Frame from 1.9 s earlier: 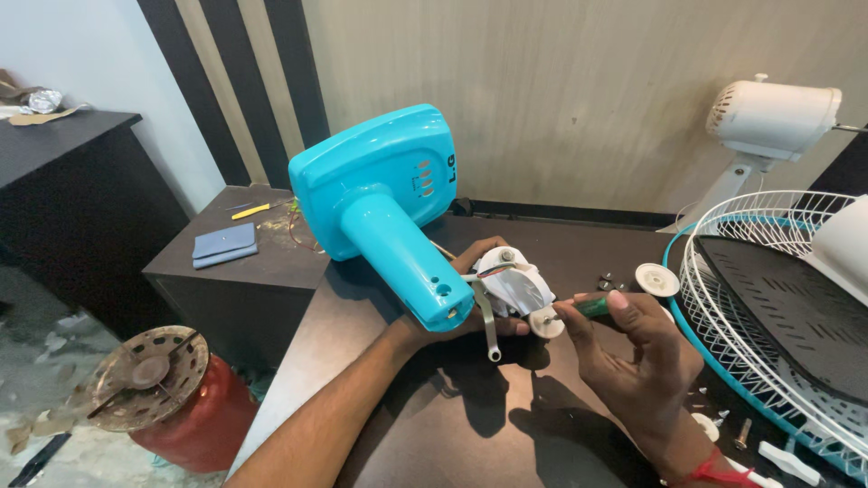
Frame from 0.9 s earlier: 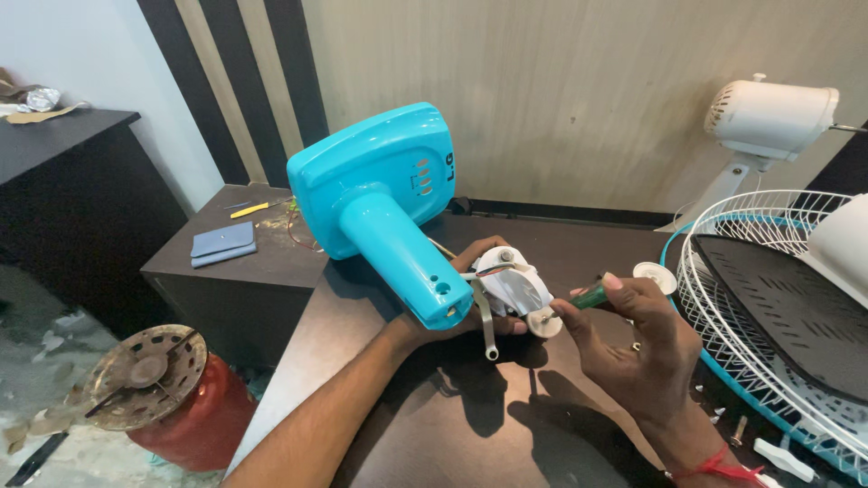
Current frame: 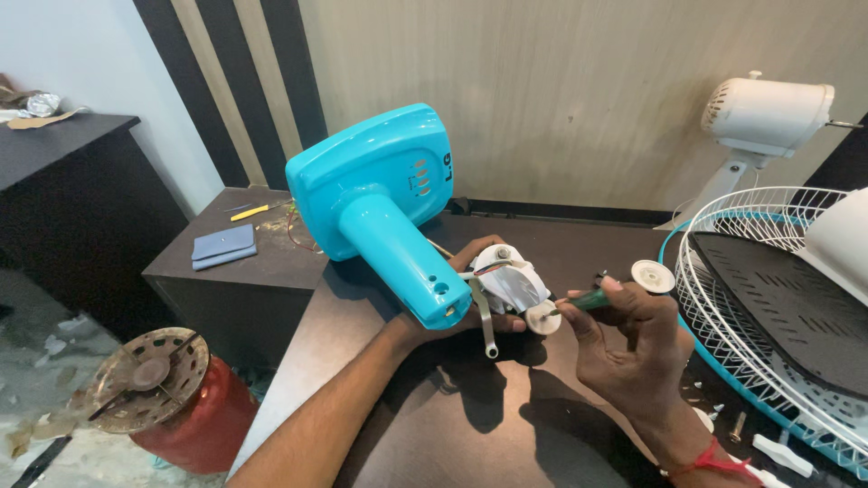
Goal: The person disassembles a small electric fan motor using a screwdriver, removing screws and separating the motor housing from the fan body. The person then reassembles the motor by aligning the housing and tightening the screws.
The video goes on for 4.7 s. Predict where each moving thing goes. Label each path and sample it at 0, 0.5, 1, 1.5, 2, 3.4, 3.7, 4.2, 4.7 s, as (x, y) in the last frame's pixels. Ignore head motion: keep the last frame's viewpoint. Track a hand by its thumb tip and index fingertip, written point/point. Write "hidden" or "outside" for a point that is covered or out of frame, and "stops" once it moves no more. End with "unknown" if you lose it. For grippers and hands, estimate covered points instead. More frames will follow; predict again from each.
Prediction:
green-handled screwdriver: (586, 301) (573, 308) (586, 298) (574, 305) (581, 300) (558, 309) (562, 310) (562, 314) (550, 314)
right hand: (567, 309)/(607, 282) (552, 316)/(592, 289) (561, 310)/(607, 274) (556, 315)/(592, 280) (561, 312)/(601, 271) (623, 277)/(609, 296) (625, 254)/(618, 301) (617, 284)/(619, 325) (592, 284)/(609, 323)

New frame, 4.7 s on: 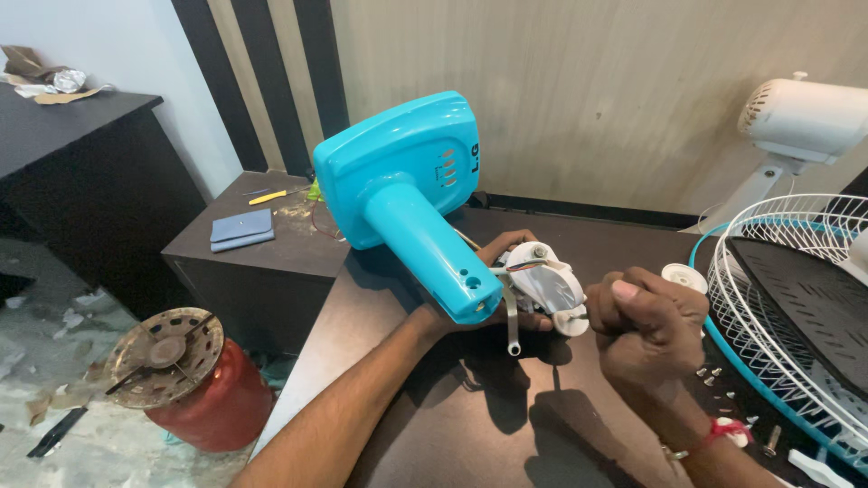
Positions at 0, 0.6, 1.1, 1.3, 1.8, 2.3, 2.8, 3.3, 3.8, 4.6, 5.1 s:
green-handled screwdriver: (585, 316) (599, 307) (611, 306) (612, 308) (612, 303) (613, 310) (617, 307) (615, 304) (603, 301) (586, 312) (613, 299)
right hand: (632, 286)/(647, 328) (649, 289)/(621, 302) (582, 318)/(636, 286) (582, 318)/(640, 285) (598, 311)/(635, 278) (587, 319)/(639, 286) (600, 318)/(638, 281) (599, 312)/(635, 282) (583, 317)/(623, 275) (601, 313)/(612, 289) (587, 307)/(612, 277)

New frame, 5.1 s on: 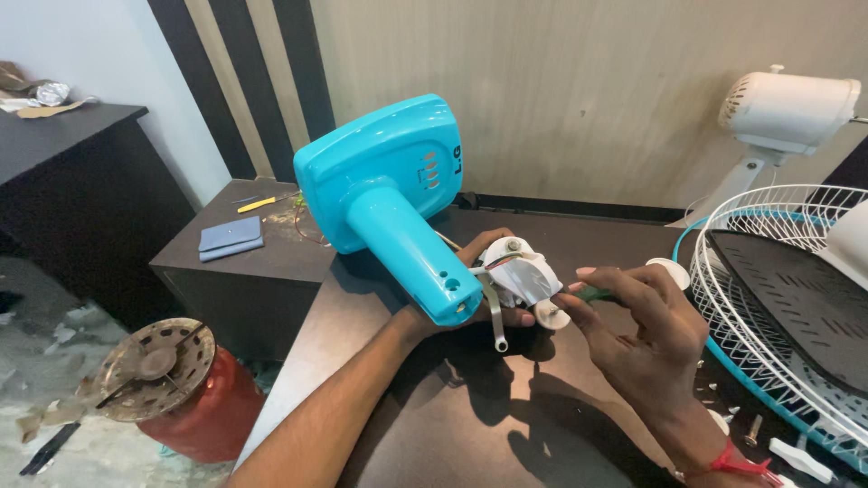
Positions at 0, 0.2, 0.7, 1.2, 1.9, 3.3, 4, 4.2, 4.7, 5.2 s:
green-handled screwdriver: (589, 294) (595, 294) (585, 302) (606, 294) (604, 294) (592, 298) (594, 298) (588, 297) (595, 303) (596, 297)
right hand: (564, 303)/(587, 272) (573, 296)/(596, 267) (567, 309)/(584, 275) (596, 293)/(611, 257) (589, 295)/(613, 258) (568, 309)/(587, 271) (605, 300)/(628, 275) (593, 306)/(621, 278) (582, 310)/(632, 271) (601, 300)/(624, 264)

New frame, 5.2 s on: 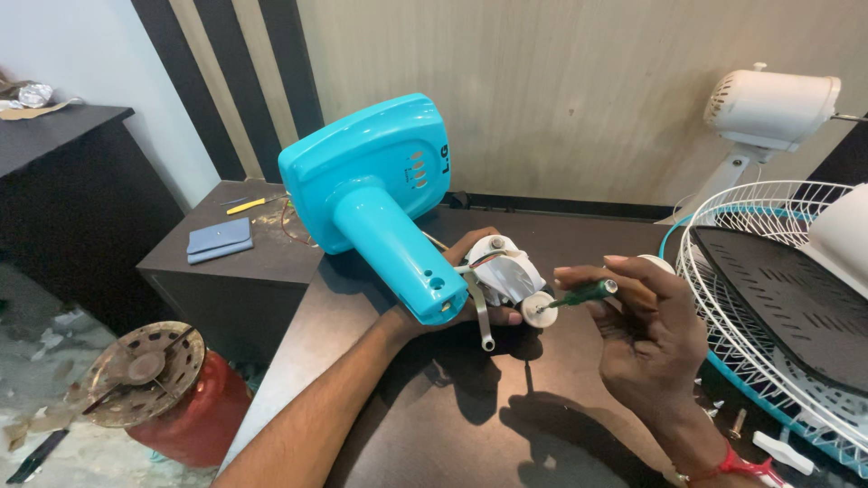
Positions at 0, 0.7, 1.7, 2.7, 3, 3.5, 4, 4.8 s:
green-handled screwdriver: (582, 294) (579, 297) (596, 285) (597, 287) (595, 289) (592, 280) (588, 275) (606, 273)
left hand: (517, 321)/(509, 246) (523, 327)/(510, 250) (496, 360)/(462, 270) (500, 322)/(528, 243) (509, 312)/(523, 256) (517, 303)/(520, 251) stops
right hand: (587, 297)/(609, 260) (571, 305)/(588, 272) (576, 290)/(592, 254) (579, 293)/(597, 256) (573, 296)/(594, 261) (569, 290)/(607, 240) (571, 289)/(607, 247) (599, 282)/(636, 239)

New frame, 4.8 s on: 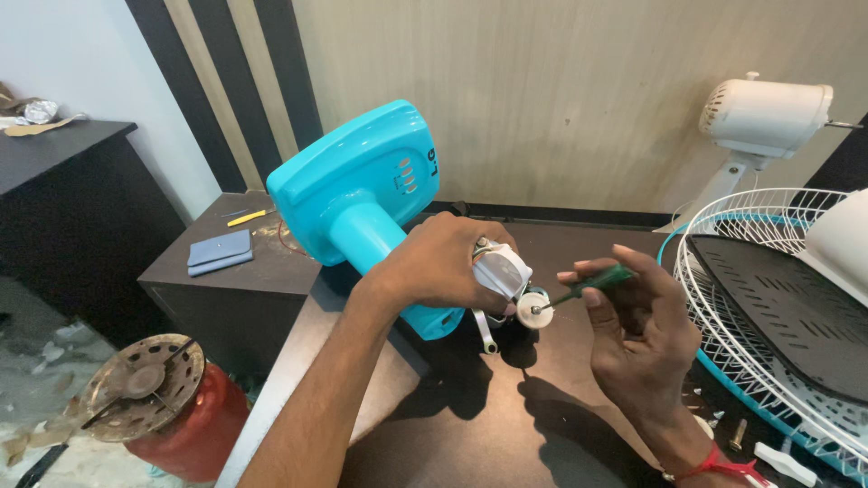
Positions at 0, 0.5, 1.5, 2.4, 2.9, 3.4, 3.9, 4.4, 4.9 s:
green-handled screwdriver: (594, 283) (586, 338) (647, 299) outside outside outside outside (793, 411) (562, 327)
small metal screw: (536, 310) (535, 309) hidden hidden hidden hidden outside stops
right hand: (588, 292)/(622, 250) (543, 324)/(546, 275) (594, 282)/(583, 266) outside/(799, 463) outside outside outside (751, 404)/(749, 380) (534, 354)/(540, 297)

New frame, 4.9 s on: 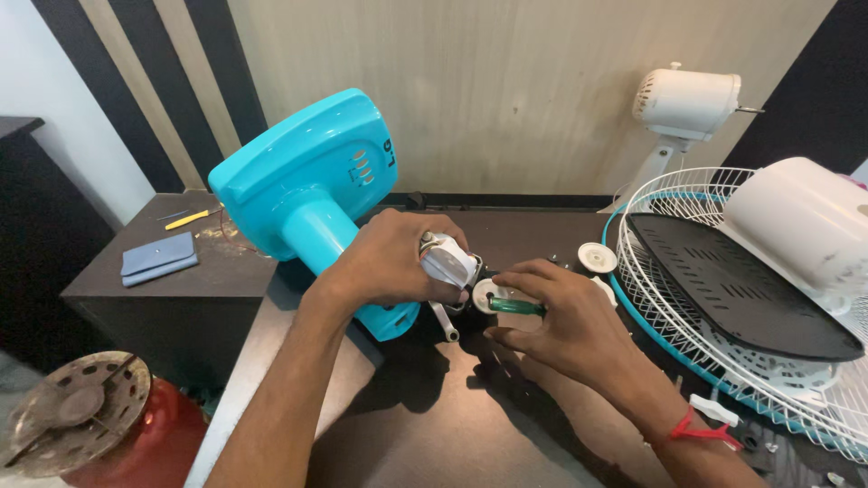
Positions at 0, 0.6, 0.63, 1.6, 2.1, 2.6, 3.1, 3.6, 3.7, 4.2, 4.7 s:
green-handled screwdriver: (517, 306) (511, 297) (513, 297) (598, 314) (635, 368) (676, 436) outside outside outside outside (799, 449)
white plastic crank disc: (488, 296) (488, 300) (488, 300) (568, 300) (603, 345) (637, 401) outside (757, 487) (761, 485) (767, 484) hidden
right hand: (492, 334)/(495, 280) (490, 323)/(489, 278) (491, 323)/(490, 278) (565, 330)/(569, 276) (601, 373)/(625, 300) (656, 439)/(673, 357) outside/(796, 444) outside/(815, 438) outside/(826, 444) outside/(828, 448) (801, 394)/(669, 370)

